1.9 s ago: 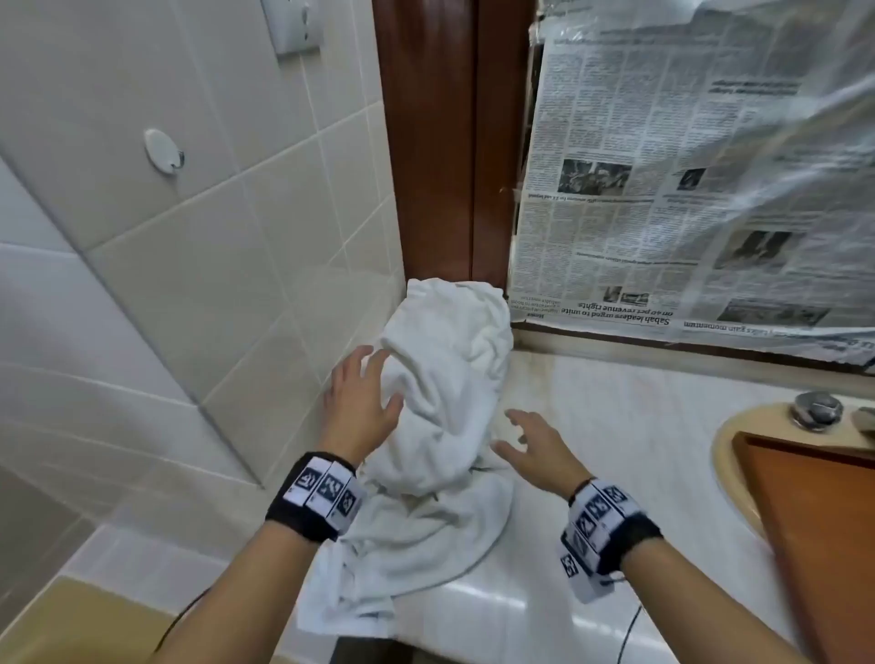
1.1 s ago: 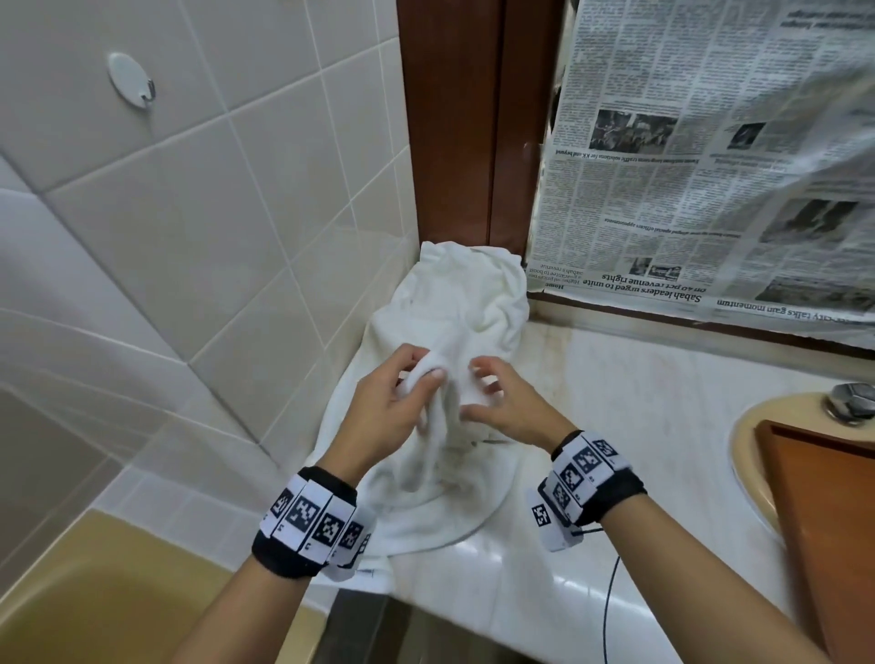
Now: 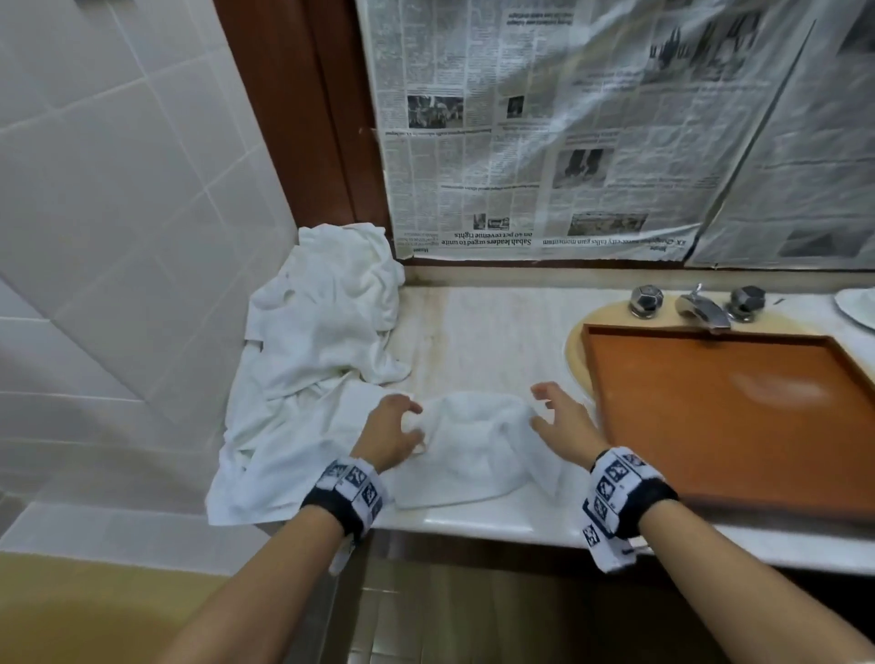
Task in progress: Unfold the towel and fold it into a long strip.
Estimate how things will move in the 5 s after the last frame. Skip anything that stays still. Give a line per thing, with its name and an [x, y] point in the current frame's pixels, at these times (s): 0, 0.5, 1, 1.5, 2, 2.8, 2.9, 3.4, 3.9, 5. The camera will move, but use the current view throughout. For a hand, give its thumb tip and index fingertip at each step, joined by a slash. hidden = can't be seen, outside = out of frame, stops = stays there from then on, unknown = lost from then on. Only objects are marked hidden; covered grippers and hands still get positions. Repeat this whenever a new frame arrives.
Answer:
white hand towel: [472, 445] [464, 455] [487, 485] [498, 481] [461, 484] [458, 501] [461, 518] [484, 608] [513, 599] [499, 409]
left hand: [423, 432]/[421, 413] [413, 520]/[421, 492] [369, 503]/[370, 489] [535, 551]/[482, 490] [365, 465]/[370, 445] [400, 466]/[398, 469] [409, 483]/[405, 486] [435, 556]/[433, 560] [391, 483]/[388, 490] [335, 110]/[326, 129]
right hand: [532, 418]/[532, 396] [541, 487]/[538, 467] [596, 439]/[579, 432] [554, 428]/[555, 426] [598, 441]/[600, 420] [524, 484]/[532, 500] [534, 497]/[547, 515] [570, 550]/[568, 568] [625, 496]/[640, 528] [747, 126]/[748, 144]

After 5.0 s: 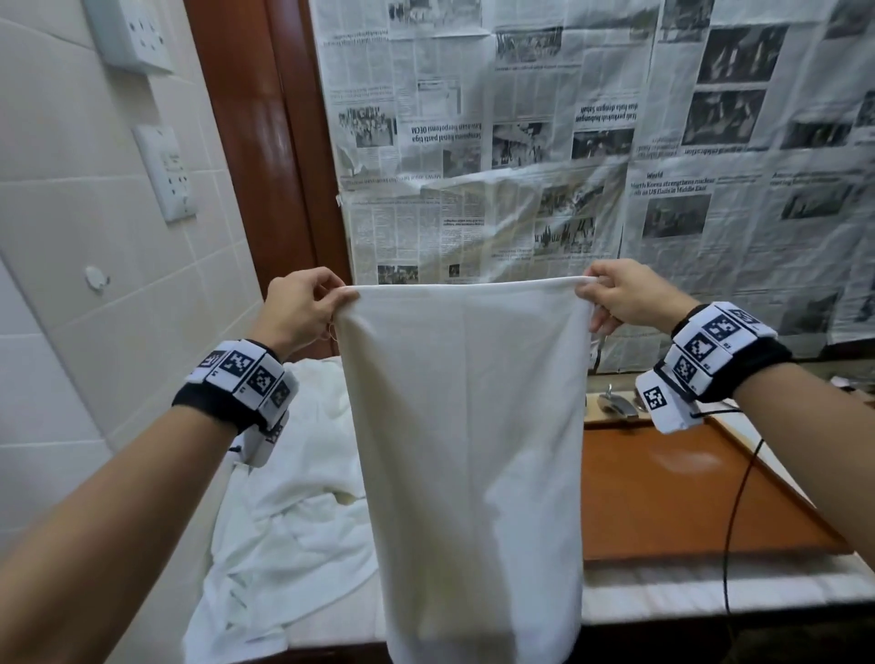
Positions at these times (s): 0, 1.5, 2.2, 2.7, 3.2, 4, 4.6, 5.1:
white hand towel: [472, 465] [459, 476] [462, 481] [471, 482] [470, 472] [442, 431] [432, 477] [439, 480]
left hand: [356, 287]/[349, 296] [392, 409]/[392, 411] [485, 421]/[491, 412] [504, 420]/[508, 423] [504, 417]/[508, 420] [414, 419]/[422, 417] [407, 433]/[407, 424] [423, 437]/[421, 423]
right hand: [579, 288]/[583, 296] [503, 402]/[504, 402] [515, 443]/[520, 446] [512, 438]/[516, 438] [520, 437]/[523, 442] [427, 434]/[425, 435] [426, 443]/[424, 448] [457, 436]/[462, 422]

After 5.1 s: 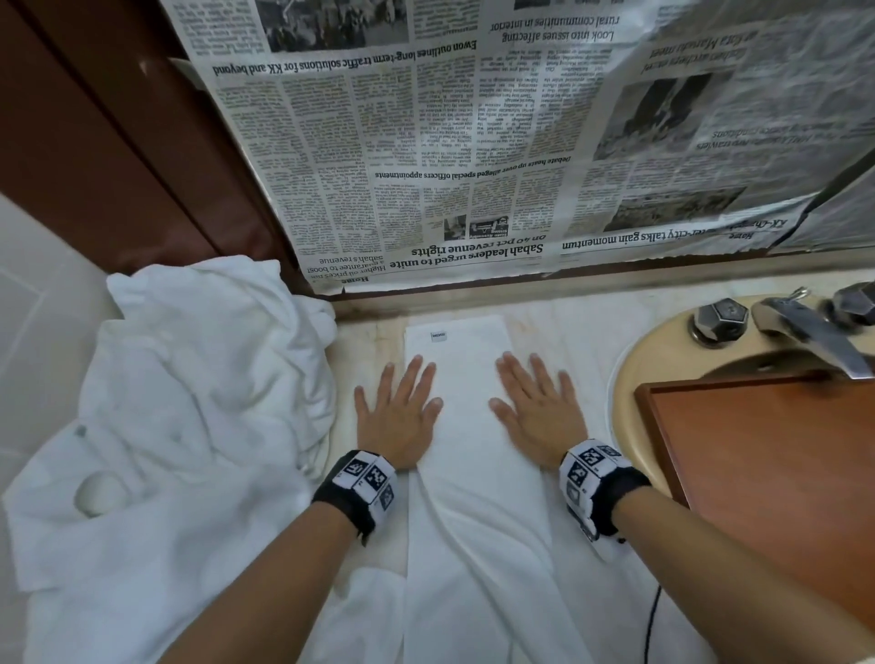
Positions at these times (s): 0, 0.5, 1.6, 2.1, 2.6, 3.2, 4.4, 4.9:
white hand towel: [468, 486] [475, 503] [482, 531] [490, 560] [499, 585] [471, 589] [476, 555] [487, 549]
left hand: [434, 400]/[427, 365] [444, 420]/[424, 382] [449, 477]/[438, 432] [455, 529]/[465, 498] [463, 541]/[463, 514] [401, 540]/[415, 525] [433, 512]/[420, 465] [468, 488]/[445, 437]
right hand: [497, 400]/[503, 362] [495, 416]/[493, 378] [529, 479]/[520, 434] [539, 580]/[555, 546] [538, 646]/[553, 643] outside [536, 498]/[541, 451] [512, 493]/[506, 440]

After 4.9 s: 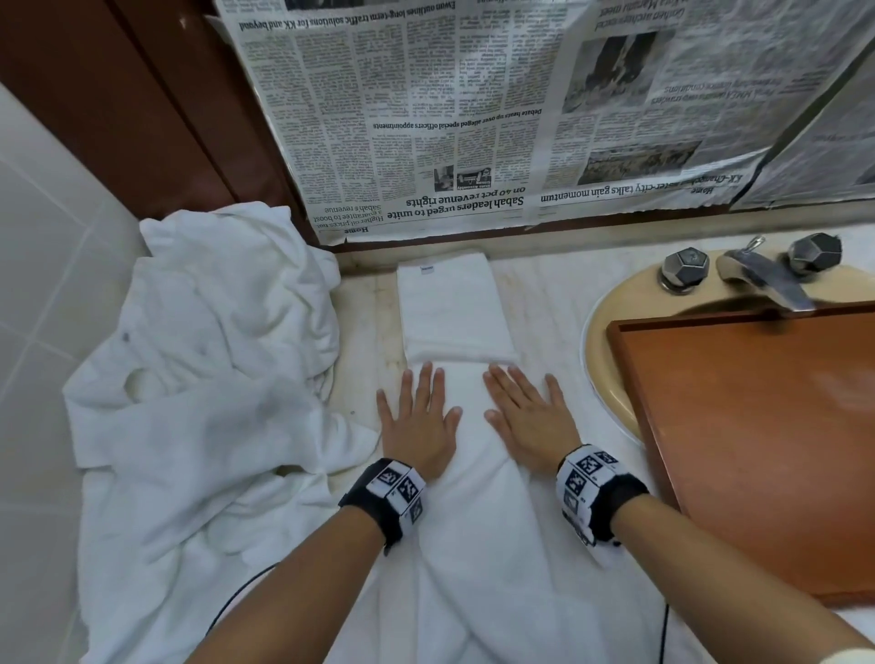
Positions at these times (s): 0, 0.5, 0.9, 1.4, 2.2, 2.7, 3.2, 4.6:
white hand towel: [472, 459] [482, 460] [486, 477] [485, 488] [471, 502] [471, 500] [480, 496] [498, 449]
left hand: [454, 405]/[436, 369] [456, 423]/[448, 388] [438, 442]/[424, 404] [439, 506]/[434, 480] [415, 546]/[419, 516] [447, 562]/[438, 522] [450, 556]/[433, 502] [451, 415]/[428, 382]
right hand: [493, 408]/[490, 371] [499, 420]/[494, 398] [537, 429]/[540, 401] [496, 580]/[510, 557] outside [481, 562]/[484, 554] [513, 540]/[512, 484] [506, 409]/[502, 373]

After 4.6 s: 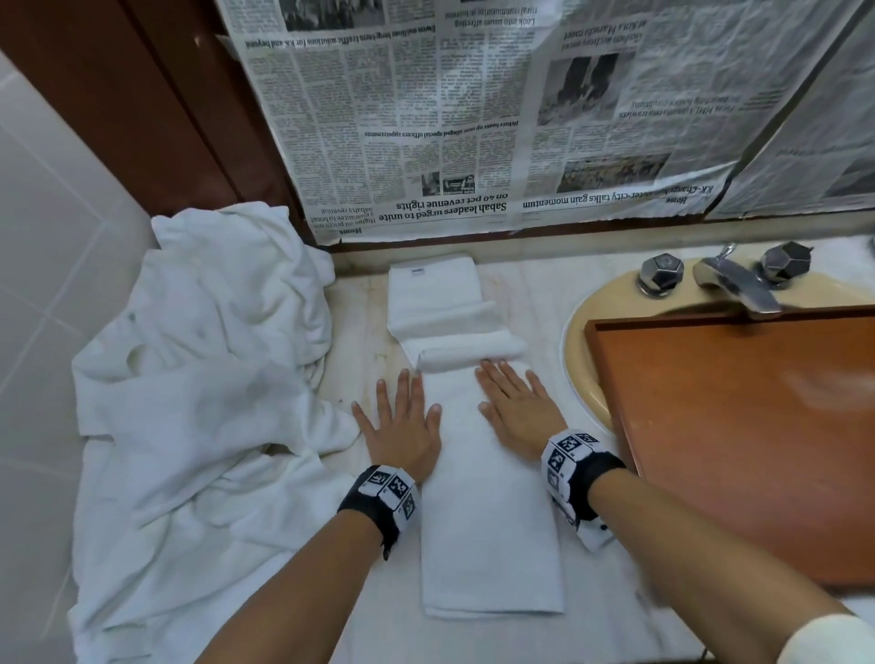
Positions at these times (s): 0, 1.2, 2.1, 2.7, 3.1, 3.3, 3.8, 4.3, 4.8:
left hand: [432, 404]/[412, 374] [447, 542]/[434, 490] [465, 581]/[451, 523] [468, 637]/[457, 602] [448, 600]/[439, 575] [450, 622]/[456, 609] [457, 580]/[442, 574] [489, 622]/[469, 595] [459, 558]/[445, 529]
right hand: [484, 399]/[483, 367] [490, 567]/[491, 511] [529, 580]/[527, 534] [531, 605]/[532, 594] [540, 596]/[532, 588] [537, 645]/[536, 612] [532, 572]/[529, 565] [529, 576]/[528, 560] [521, 573]/[523, 552]

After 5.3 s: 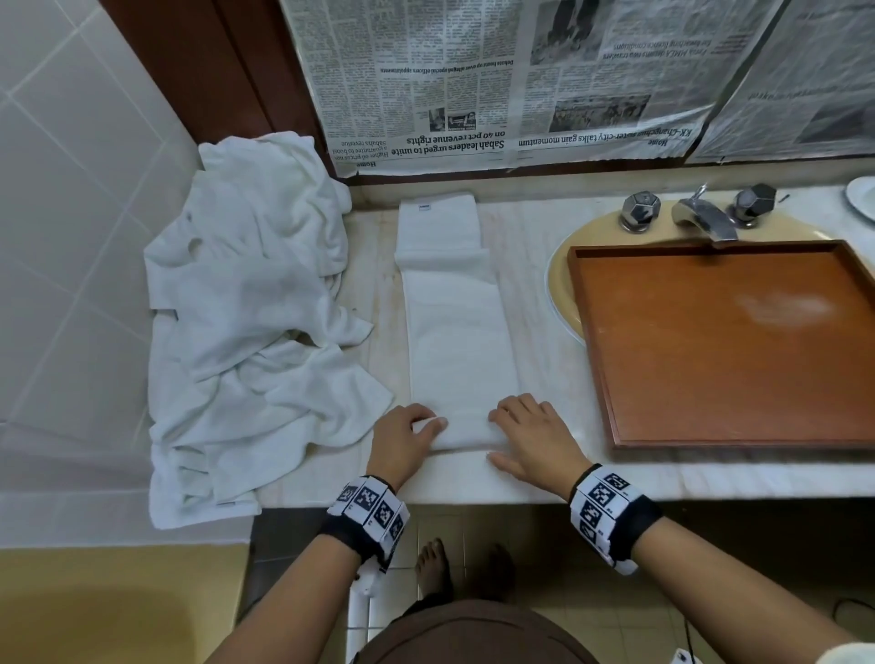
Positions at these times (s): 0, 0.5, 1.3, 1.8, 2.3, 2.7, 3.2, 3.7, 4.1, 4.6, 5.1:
white hand towel: [457, 329] [457, 330] [455, 333] [458, 331] [457, 331] [462, 341] [461, 337] [460, 337] [463, 348] [461, 359] [462, 371]
left hand: [442, 418]/[436, 416] [445, 434]/[441, 418] [433, 422]/[423, 406] [445, 428]/[430, 417] [446, 420]/[438, 398] [445, 430]/[426, 423] [461, 444]/[436, 406] [456, 418]/[436, 387] [459, 415]/[444, 396] [451, 417]/[441, 414] [463, 439]/[448, 419]
right hand: [496, 458]/[499, 431] [497, 422]/[498, 412] [480, 452]/[484, 425] [486, 409]/[491, 408] [474, 430]/[483, 417] [481, 413]/[491, 401] [481, 429]/[484, 407] [481, 417]/[481, 396] [480, 443]/[489, 411] [478, 442]/[490, 407] [480, 449]/[493, 414]

